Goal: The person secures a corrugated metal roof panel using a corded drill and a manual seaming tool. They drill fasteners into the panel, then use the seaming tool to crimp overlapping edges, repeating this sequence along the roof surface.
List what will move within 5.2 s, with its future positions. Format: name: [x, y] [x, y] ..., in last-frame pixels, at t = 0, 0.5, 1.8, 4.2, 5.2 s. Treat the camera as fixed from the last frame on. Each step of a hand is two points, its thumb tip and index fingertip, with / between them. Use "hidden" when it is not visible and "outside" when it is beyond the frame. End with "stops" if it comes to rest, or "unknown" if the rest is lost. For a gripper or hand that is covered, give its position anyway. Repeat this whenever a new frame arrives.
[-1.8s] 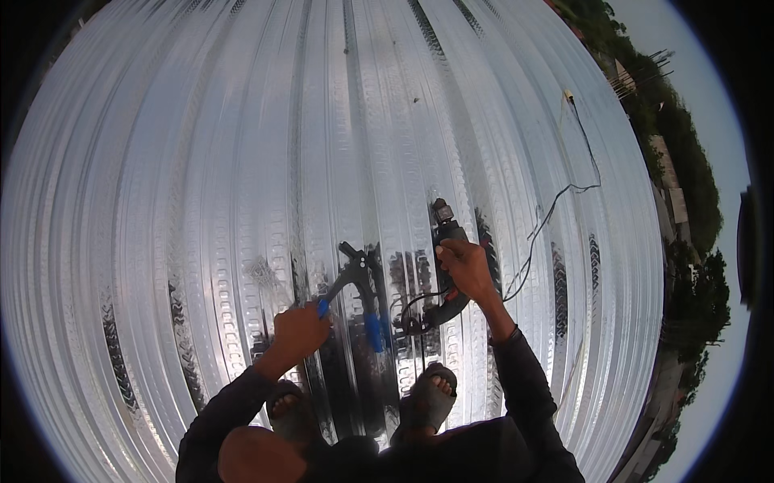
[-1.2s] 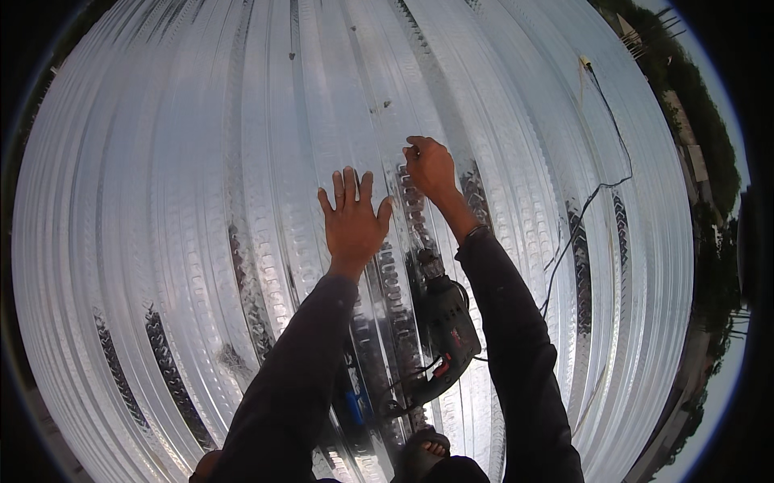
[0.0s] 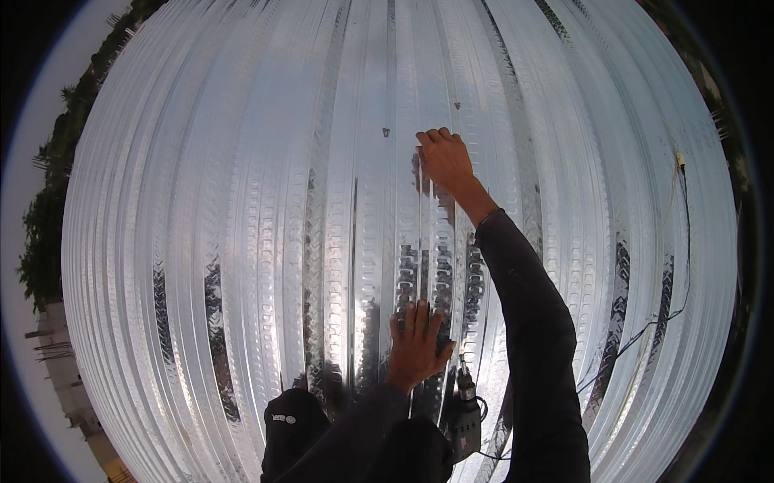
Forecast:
corded electric drill: [466, 423] [466, 423] [466, 423] [500, 456] outside
left hand: [452, 344]/[438, 313] [455, 348]/[441, 318] [449, 337]/[436, 305] [366, 453]/[363, 448] outside
right hand: [423, 152]/[420, 138] [385, 139]/[384, 141] [538, 395]/[533, 387] [520, 459]/[506, 453] unknown

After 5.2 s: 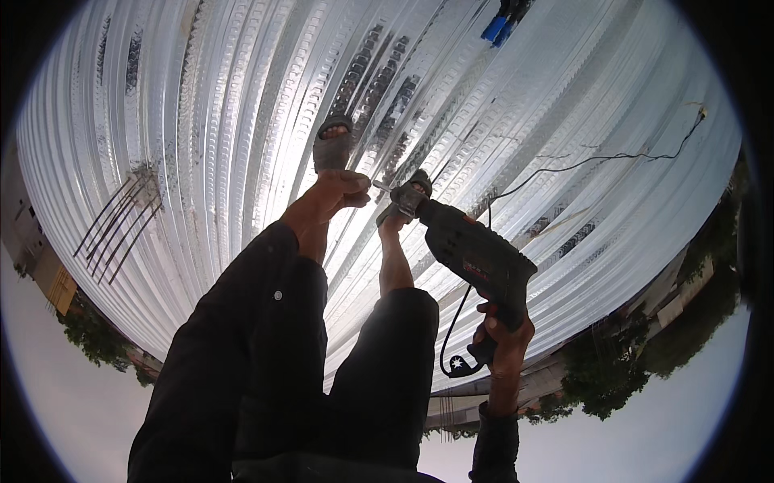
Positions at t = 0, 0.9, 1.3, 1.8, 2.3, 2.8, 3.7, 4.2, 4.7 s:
corded electric drill: [478, 254] [454, 269] [442, 261] [429, 238] [386, 211] [396, 196] [392, 193] [392, 192] [386, 188]
left hand: [364, 180]/[370, 183] [381, 209]/[388, 213] [380, 206]/[385, 212] [390, 191]/[390, 180] [382, 156]/[385, 158] [393, 146]/[400, 149] [399, 197]/[398, 207] [403, 197]/[398, 203] [397, 193]/[397, 207]
right hand: [488, 318]/[495, 294] [470, 324]/[486, 298] [457, 312]/[479, 286] [446, 292]/[468, 266] [411, 253]/[417, 232] [411, 240]/[425, 220] [406, 235]/[414, 219] [416, 231]/[428, 218] [414, 230]/[424, 223]

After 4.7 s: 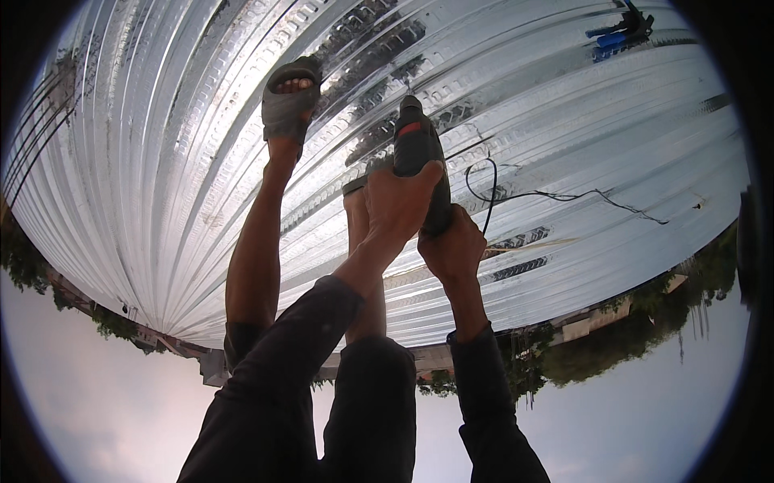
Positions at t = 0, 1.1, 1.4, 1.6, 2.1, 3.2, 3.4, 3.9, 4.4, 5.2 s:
corded electric drill: [418, 155] [432, 150] [427, 154] [426, 150] [433, 148] [438, 151] [450, 143] [448, 139] [417, 165] [426, 171]
left hand: [435, 168]/[414, 185] [425, 151]/[423, 160] [409, 149]/[414, 150] [407, 147]/[414, 146] [414, 141]/[419, 147] [423, 145]/[427, 146] [428, 135]/[426, 139] [428, 128]/[426, 132] [393, 170]/[406, 165] [393, 117]/[401, 113]
right hand: [425, 225]/[441, 218] [462, 215]/[469, 201] [453, 208]/[459, 197] [455, 199]/[462, 193] [466, 194]/[472, 191] [471, 200]/[474, 184] [483, 193]/[486, 178] [479, 187]/[484, 178] [442, 221]/[450, 203] [454, 230]/[459, 212]

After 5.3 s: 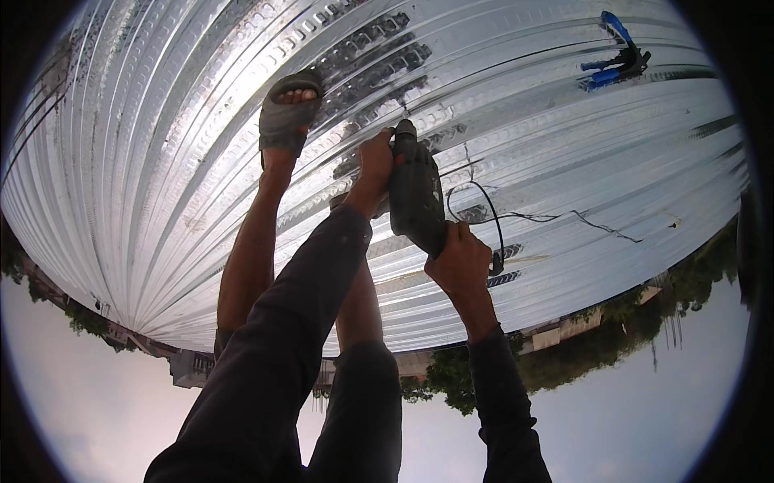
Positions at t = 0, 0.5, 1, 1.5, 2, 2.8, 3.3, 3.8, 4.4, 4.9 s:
corded electric drill: [416, 193] [424, 183] [420, 177] [426, 180] [433, 172] [431, 165] [512, 258] [460, 408] [429, 439] [320, 424]
left hand: [386, 135]/[395, 131] [435, 174]/[420, 186] [428, 179]/[419, 205] [435, 182]/[428, 196] [439, 166]/[434, 182] [418, 159]/[445, 165] [364, 299]/[385, 301] [241, 419]/[239, 403] [213, 420]/[207, 407] [188, 408]/[193, 406]
right hand: [439, 252]/[445, 234] [455, 244]/[459, 230] [455, 235]/[459, 219] [463, 235]/[466, 220] [475, 218]/[477, 204] [463, 188]/[466, 179] [518, 329]/[536, 303] [477, 429]/[486, 420] [437, 440]/[442, 437] [332, 430]/[338, 428]

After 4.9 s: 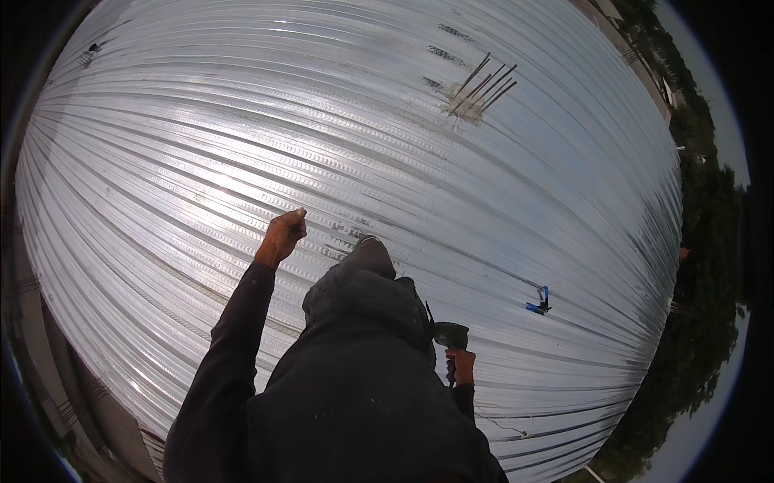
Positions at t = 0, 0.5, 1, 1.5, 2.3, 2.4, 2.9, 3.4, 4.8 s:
corded electric drill: [451, 336] [352, 320] [257, 245] [205, 251] [216, 194] [225, 201] [301, 235] [334, 228] [360, 226]
left hand: [303, 210]/[303, 218] [267, 189]/[274, 184] [254, 134]/[261, 136] [244, 181]/[246, 186] [264, 180]/[261, 184] [275, 181]/[270, 187] [329, 223]/[326, 227] [359, 221]/[355, 224] [363, 233]/[351, 221]
right hand: [448, 350]/[449, 352] [338, 325]/[344, 337] [238, 252]/[248, 262] [177, 258]/[191, 268] [183, 201]/[194, 211] [193, 210]/[207, 218] [273, 239]/[286, 247] [327, 228]/[335, 236] [341, 232]/[344, 238]

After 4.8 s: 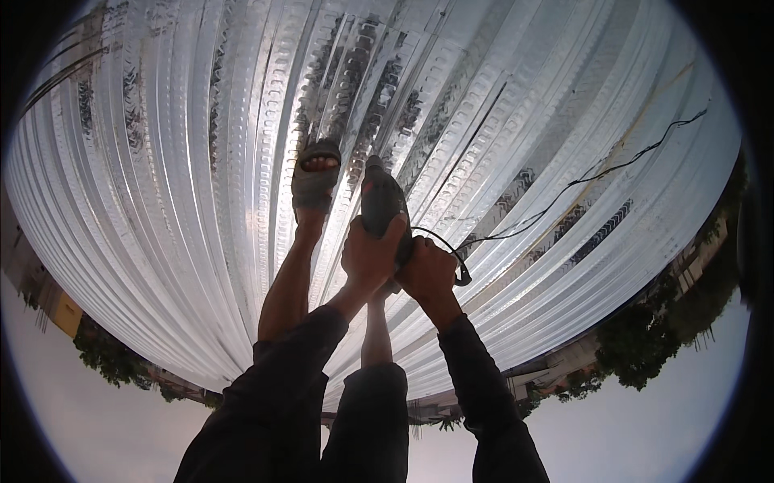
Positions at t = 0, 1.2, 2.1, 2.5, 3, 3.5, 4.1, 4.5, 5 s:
corded electric drill: [383, 208] [393, 235] [370, 391] [343, 389] [369, 369] [381, 354] [371, 339] [367, 297] [370, 292]
left hand: [402, 218]/[372, 224] [360, 235]/[386, 262] [334, 324]/[337, 312] [310, 323]/[311, 318] [325, 305]/[329, 300] [341, 289]/[344, 282] [343, 270]/[349, 271] [341, 245]/[348, 244] [345, 243]/[354, 243]
right hand: [400, 264]/[413, 253] [430, 268]/[431, 259] [379, 421]/[384, 414] [352, 419]/[356, 410] [379, 402]/[384, 392] [391, 386]/[395, 376] [387, 368]/[388, 355] [377, 335]/[378, 323] [377, 328]/[376, 316]

